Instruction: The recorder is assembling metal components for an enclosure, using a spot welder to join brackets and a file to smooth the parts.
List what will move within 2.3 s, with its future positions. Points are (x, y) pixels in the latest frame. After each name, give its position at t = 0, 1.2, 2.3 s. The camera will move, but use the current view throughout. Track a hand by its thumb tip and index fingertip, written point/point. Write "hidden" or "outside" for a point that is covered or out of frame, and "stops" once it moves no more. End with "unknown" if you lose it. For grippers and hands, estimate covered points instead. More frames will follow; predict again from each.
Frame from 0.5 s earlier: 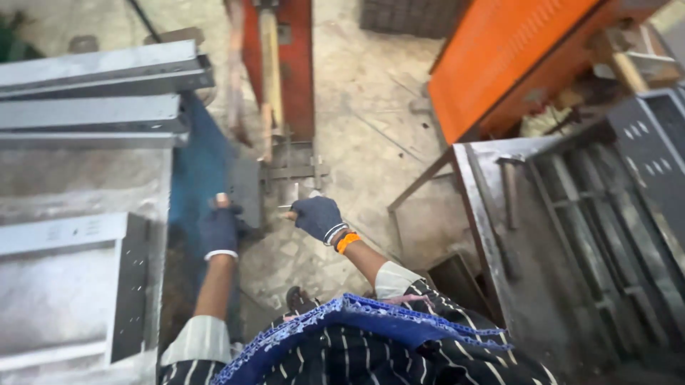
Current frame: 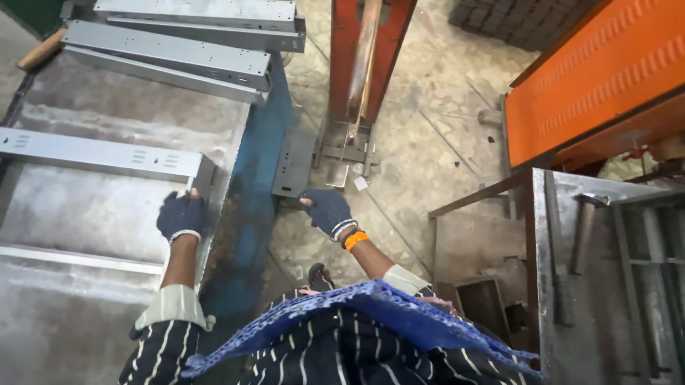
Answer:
gray rectangular metal enclosure frame: (98, 209) (178, 203) (310, 305)
left hand: (191, 191)/(185, 195) (254, 191)/(242, 195) (433, 254)/(417, 256)
right hand: (304, 200)/(302, 197) (317, 205)/(320, 211) (399, 218)/(385, 222)

